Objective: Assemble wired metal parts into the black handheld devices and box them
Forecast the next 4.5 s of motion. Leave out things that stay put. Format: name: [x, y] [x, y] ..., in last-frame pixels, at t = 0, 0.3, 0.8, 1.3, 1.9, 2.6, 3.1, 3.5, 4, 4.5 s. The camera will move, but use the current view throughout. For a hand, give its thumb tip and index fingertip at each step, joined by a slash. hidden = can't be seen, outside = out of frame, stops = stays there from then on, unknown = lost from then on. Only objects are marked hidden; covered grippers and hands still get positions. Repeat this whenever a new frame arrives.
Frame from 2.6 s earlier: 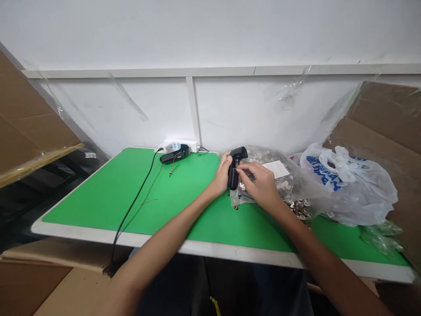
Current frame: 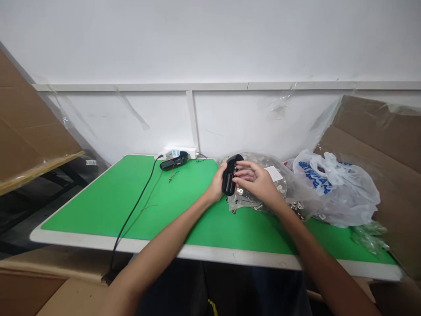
black handheld device shell: [230, 175] [230, 173] [231, 174] [231, 176] [231, 174] [232, 175] [252, 163] [238, 174] [236, 177] [235, 177]
left hand: [227, 161]/[237, 167] [224, 160]/[235, 164] [226, 162]/[239, 168] [225, 162]/[238, 169] [226, 161]/[240, 172] [228, 161]/[241, 165] [241, 174]/[229, 153] [247, 184]/[241, 163] [249, 188]/[238, 170] [245, 190]/[238, 170]
right hand: [233, 180]/[235, 164] [232, 176]/[234, 172] [234, 174]/[234, 175] [233, 175]/[233, 178] [234, 174]/[234, 174] [233, 173]/[235, 175] [253, 164]/[255, 166] [239, 171]/[236, 173] [236, 173]/[236, 177] [236, 174]/[235, 176]

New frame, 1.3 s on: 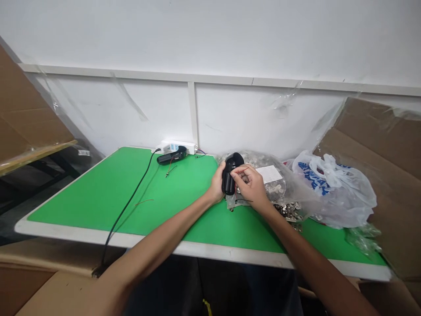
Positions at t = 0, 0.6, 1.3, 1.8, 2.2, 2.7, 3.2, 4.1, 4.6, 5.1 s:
black handheld device shell: [230, 174] [230, 171] [231, 173] [253, 161] [238, 172] [236, 174] [234, 175] [232, 178] [230, 172] [234, 178]
left hand: [225, 159]/[237, 166] [225, 158]/[240, 170] [228, 158]/[241, 163] [241, 171]/[230, 149] [246, 182]/[241, 161] [248, 186]/[238, 167] [245, 188]/[237, 167] [243, 190]/[236, 169] [238, 189]/[236, 165] [240, 198]/[241, 169]
right hand: [233, 173]/[232, 175] [234, 171]/[234, 171] [232, 171]/[234, 173] [254, 162]/[255, 164] [240, 168]/[236, 170] [236, 171]/[236, 174] [236, 172]/[234, 173] [233, 174]/[234, 174] [240, 167]/[238, 166] [236, 176]/[237, 179]

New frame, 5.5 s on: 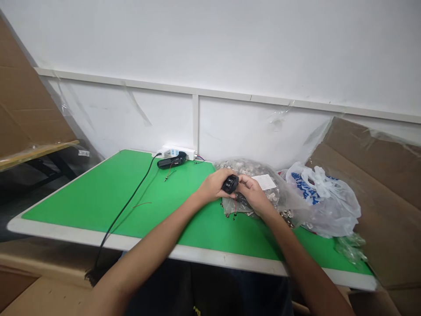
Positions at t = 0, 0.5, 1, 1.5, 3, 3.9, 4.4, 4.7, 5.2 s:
black handheld device shell: [230, 183] [230, 185] [229, 184] [226, 177] [231, 187] [185, 200] hidden hidden hidden
left hand: [236, 201]/[236, 177] [235, 200]/[236, 179] [235, 198]/[237, 179] [221, 155]/[233, 175] [235, 201]/[229, 180] [181, 189]/[183, 194] unknown
right hand: [231, 182]/[232, 186] [230, 182]/[233, 187] [231, 182]/[231, 188] [238, 180]/[231, 172] [258, 168]/[248, 164] [271, 163]/[268, 158] [313, 176]/[318, 174] [321, 179]/[320, 173] [320, 178]/[320, 173]

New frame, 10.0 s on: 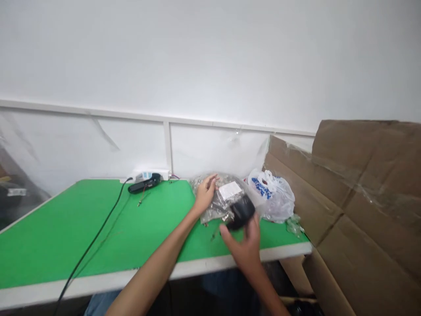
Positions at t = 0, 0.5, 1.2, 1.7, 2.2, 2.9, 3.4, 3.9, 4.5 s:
black handheld device shell: hidden [212, 171] [217, 170] [208, 177] [209, 178] [202, 171] stops
left hand: [216, 180]/[218, 175] [206, 179]/[209, 174] [208, 177]/[208, 172] [205, 171]/[206, 176] [211, 179]/[208, 175] [204, 179]/[197, 169] [208, 183]/[203, 169] [208, 184]/[203, 169] [208, 180]/[202, 169]

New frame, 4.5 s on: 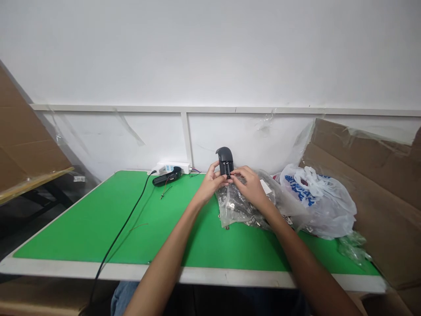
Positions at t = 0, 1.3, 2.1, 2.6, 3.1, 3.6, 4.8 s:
black handheld device shell: [226, 162] [229, 169] [233, 168] [218, 179] [215, 198] [216, 201] [222, 193]
left hand: [229, 176]/[222, 162] [226, 175]/[227, 170] [232, 174]/[232, 167] [208, 160]/[213, 159] [226, 179]/[226, 183] [227, 180]/[225, 184] [223, 175]/[223, 177]
right hand: [233, 176]/[231, 176] [229, 183]/[225, 181] [231, 182]/[227, 179] [245, 169]/[247, 161] [229, 187]/[225, 181] [229, 189]/[225, 185] [229, 184]/[226, 177]

